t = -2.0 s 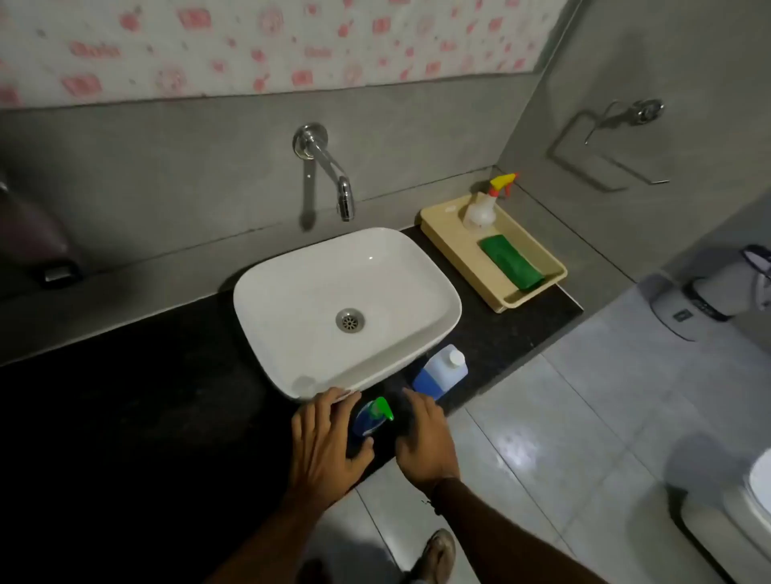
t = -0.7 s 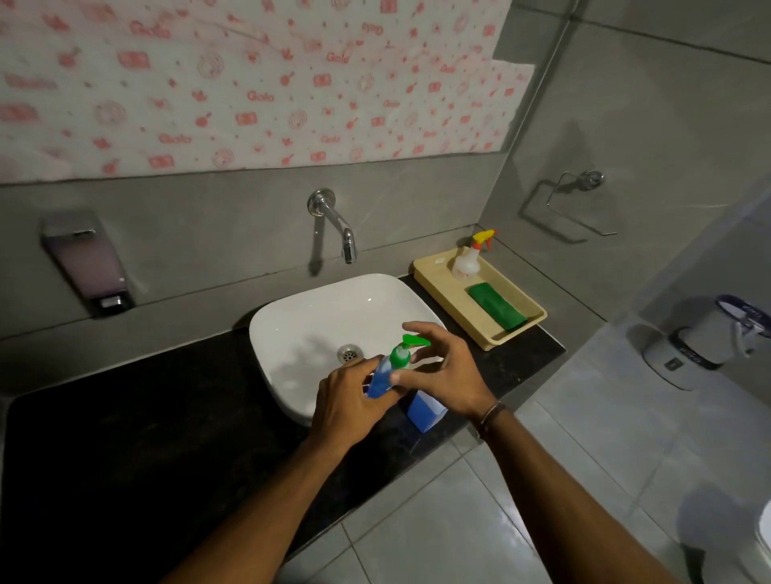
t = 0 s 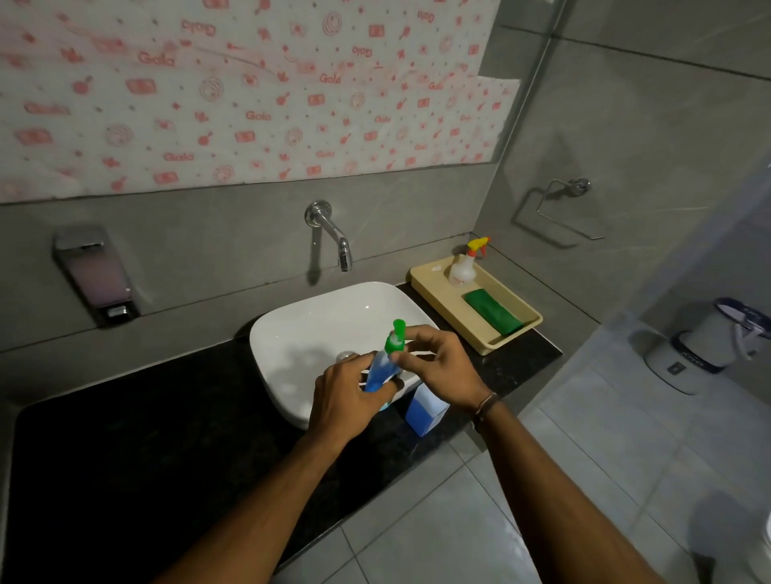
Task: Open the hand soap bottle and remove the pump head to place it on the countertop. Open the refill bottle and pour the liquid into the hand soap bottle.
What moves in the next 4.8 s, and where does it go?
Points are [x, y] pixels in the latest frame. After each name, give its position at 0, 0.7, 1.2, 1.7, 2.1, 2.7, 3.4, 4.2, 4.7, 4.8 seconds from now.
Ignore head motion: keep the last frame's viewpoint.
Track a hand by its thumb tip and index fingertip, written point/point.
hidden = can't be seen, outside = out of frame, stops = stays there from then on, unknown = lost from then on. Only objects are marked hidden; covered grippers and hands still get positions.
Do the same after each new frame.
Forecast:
blue hand soap bottle: [381, 374] [361, 400] [338, 459] [327, 459] stops
green pump head with tube: [395, 341] [442, 307] [392, 427] [377, 430] stops
translucent refill bottle: [425, 409] [425, 409] [425, 409] [425, 409] [425, 409] [425, 409] [441, 380] [438, 322] stops
small white bottle cap: [440, 384] [440, 384] [440, 384] [440, 384] [440, 384] [440, 384] [458, 357] [454, 286] [466, 289] [465, 289]
left hand: [397, 378]/[379, 362] [379, 412]/[361, 392] [352, 477]/[342, 451] [334, 475]/[331, 453] [339, 484]/[324, 447] [436, 452]/[413, 413] [466, 391]/[440, 365] [464, 324]/[430, 303] [472, 325]/[435, 304] [472, 325]/[434, 303]
right hand: [396, 351]/[393, 335] [437, 320]/[443, 306] [388, 435]/[390, 439] [371, 435]/[378, 435] [368, 434]/[379, 434] [440, 422]/[451, 415] [442, 357]/[458, 355] [446, 280]/[453, 269] [460, 294]/[454, 271] [450, 291]/[464, 277]

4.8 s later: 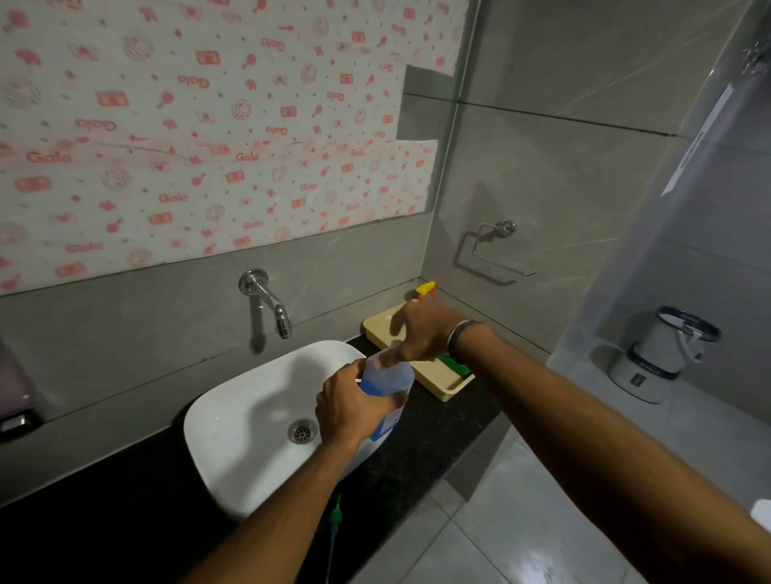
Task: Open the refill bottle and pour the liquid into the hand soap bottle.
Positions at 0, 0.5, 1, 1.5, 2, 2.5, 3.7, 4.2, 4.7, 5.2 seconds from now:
blue hand soap bottle: [279, 558] [279, 558] [279, 558] [279, 558] [279, 558] [279, 558] [137, 425] [100, 431] [100, 433] [108, 435]
translucent refill bottle: [385, 385] [393, 421] [397, 468] [394, 462] [397, 463] [395, 462] [211, 328] [187, 327] stops
small white bottle cap: [396, 349] [416, 411] [429, 452] [415, 449] stops
left hand: [409, 385]/[372, 365] [415, 437]/[383, 405] [416, 473]/[400, 462] [411, 461]/[394, 450] [379, 532]/[358, 489] outside/[263, 548] [169, 435]/[140, 407] [134, 438]/[96, 410] [131, 440]/[98, 415] [137, 438]/[103, 413]
right hand: [378, 356]/[394, 336] [431, 369]/[427, 351] [430, 449]/[423, 444] [411, 445]/[408, 442] [409, 495]/[419, 438] [369, 477]/[404, 450] [195, 376]/[183, 296] [181, 367]/[153, 294] [185, 355]/[148, 293] [186, 353]/[150, 290]

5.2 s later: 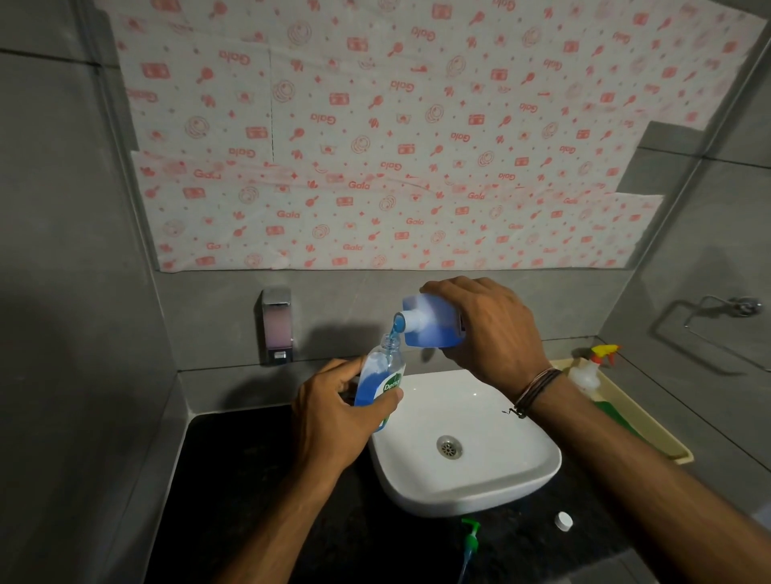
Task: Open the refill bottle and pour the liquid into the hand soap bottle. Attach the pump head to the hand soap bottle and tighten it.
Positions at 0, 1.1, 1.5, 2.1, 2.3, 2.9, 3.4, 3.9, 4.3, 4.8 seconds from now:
blue hand soap bottle: [379, 380] [377, 384] [379, 381] [380, 383] [379, 383] [380, 381] [398, 408] [419, 455] [417, 458] [413, 460]
translucent refill bottle: [431, 320] [435, 317] [437, 312] [439, 311] [439, 310] [440, 313] [452, 365] [538, 524] [534, 512] [531, 519]
left hand: [399, 390]/[377, 364] [397, 392]/[373, 363] [399, 388]/[373, 364] [402, 391]/[376, 363] [402, 390]/[376, 362] [402, 390]/[378, 366] [417, 425]/[398, 389] [439, 480]/[424, 440] [434, 484]/[421, 448] [429, 487]/[418, 450]
right hand: [437, 340]/[430, 288] [445, 339]/[433, 284] [450, 332]/[436, 278] [453, 331]/[439, 278] [451, 327]/[439, 277] [453, 332]/[438, 281] [437, 398]/[457, 338] [520, 520]/[552, 499] [521, 511]/[551, 501] [498, 537]/[531, 552]

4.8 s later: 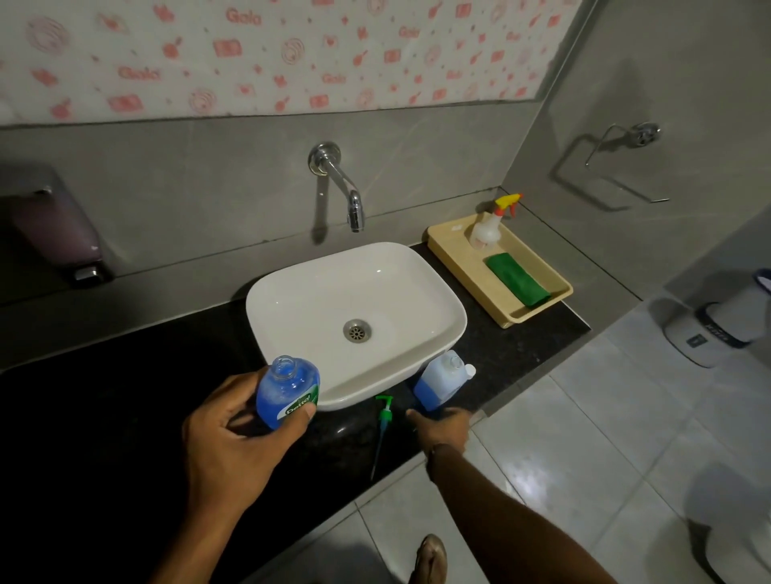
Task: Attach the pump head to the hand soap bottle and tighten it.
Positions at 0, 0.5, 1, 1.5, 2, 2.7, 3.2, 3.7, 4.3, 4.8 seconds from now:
blue hand soap bottle: [287, 393] [292, 392] [314, 359] [304, 348] [293, 348] [289, 343] [300, 344] [302, 338] [307, 340] [261, 382]
green pump head with tube: [385, 414] [385, 416] [423, 210] [362, 177] [300, 288] [287, 285] [310, 283] [312, 275] [309, 291] [248, 345]
left hand: [312, 420]/[292, 379] [320, 416]/[299, 376] [336, 383]/[315, 349] [333, 371]/[300, 324] [324, 356]/[291, 314] [315, 346]/[284, 306] [331, 351]/[297, 313] [332, 345]/[302, 309] [331, 351]/[298, 310] [284, 394]/[261, 359]
right hand: [408, 411]/[440, 412] [381, 422]/[394, 418] [409, 228]/[410, 207] [342, 196]/[338, 151] [288, 314]/[283, 288] [282, 343]/[282, 275] [304, 320]/[314, 233] [311, 300]/[296, 244] [324, 270]/[303, 235] [261, 333]/[239, 293]

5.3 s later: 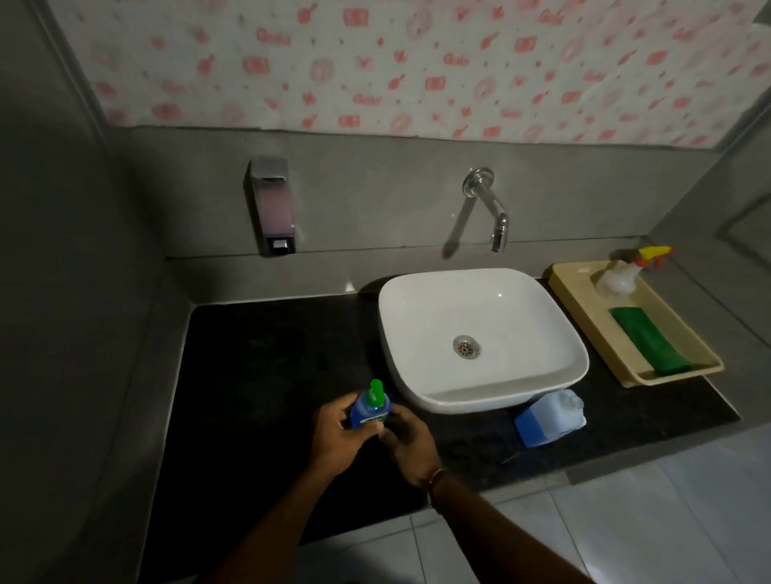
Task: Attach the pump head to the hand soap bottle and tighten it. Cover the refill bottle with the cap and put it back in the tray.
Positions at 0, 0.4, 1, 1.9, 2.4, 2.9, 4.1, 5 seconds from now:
translucent refill bottle: [549, 418] [549, 418] [549, 418] [559, 415] [587, 415] [625, 376] [630, 372] [664, 300]
small white bottle cap: hidden hidden hidden [570, 420] [628, 377] [659, 346] [675, 339] [684, 278]
left hand: [382, 429]/[377, 402] [375, 424]/[372, 402] [365, 444]/[334, 408] [578, 441]/[532, 406] [606, 442]/[575, 409] [649, 405]/[608, 360] [658, 399]/[611, 350] [686, 323]/[650, 281]
right hand: [385, 436]/[386, 412] [375, 426]/[380, 407] [383, 438]/[394, 416] [580, 420]/[572, 400] [643, 379]/[637, 363] [688, 356]/[661, 330] [657, 342]/[669, 326] [659, 323]/[666, 298]

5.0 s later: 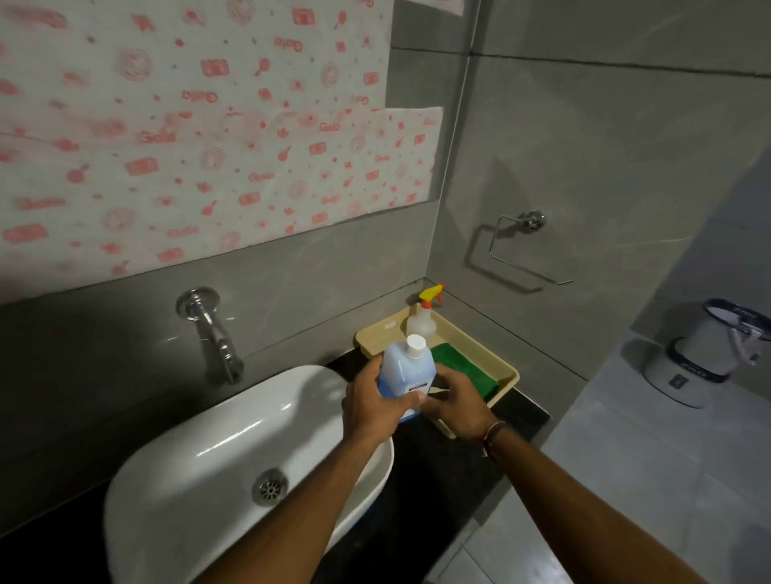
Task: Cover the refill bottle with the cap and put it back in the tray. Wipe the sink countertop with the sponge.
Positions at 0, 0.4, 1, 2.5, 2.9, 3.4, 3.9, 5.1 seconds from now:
translucent refill bottle: [406, 374] [407, 321] [397, 327] [396, 334] stops
small white bottle cap: [416, 344] [410, 304] [398, 314] stops
green sponge cloth: [466, 368] [466, 368] [466, 368] [448, 356] [445, 459] [436, 468] [397, 548] outside
left hand: [428, 394]/[392, 356] [423, 334]/[395, 318] [404, 339]/[385, 328] [457, 408]/[428, 384] [436, 563]/[398, 525] outside/[336, 571] outside outside
right hand: [411, 400]/[411, 368] [411, 331]/[411, 318] [404, 335]/[401, 323] [469, 371]/[462, 344] [465, 481]/[460, 449] [420, 483]/[423, 447] [390, 574]/[387, 525] outside/[317, 567]

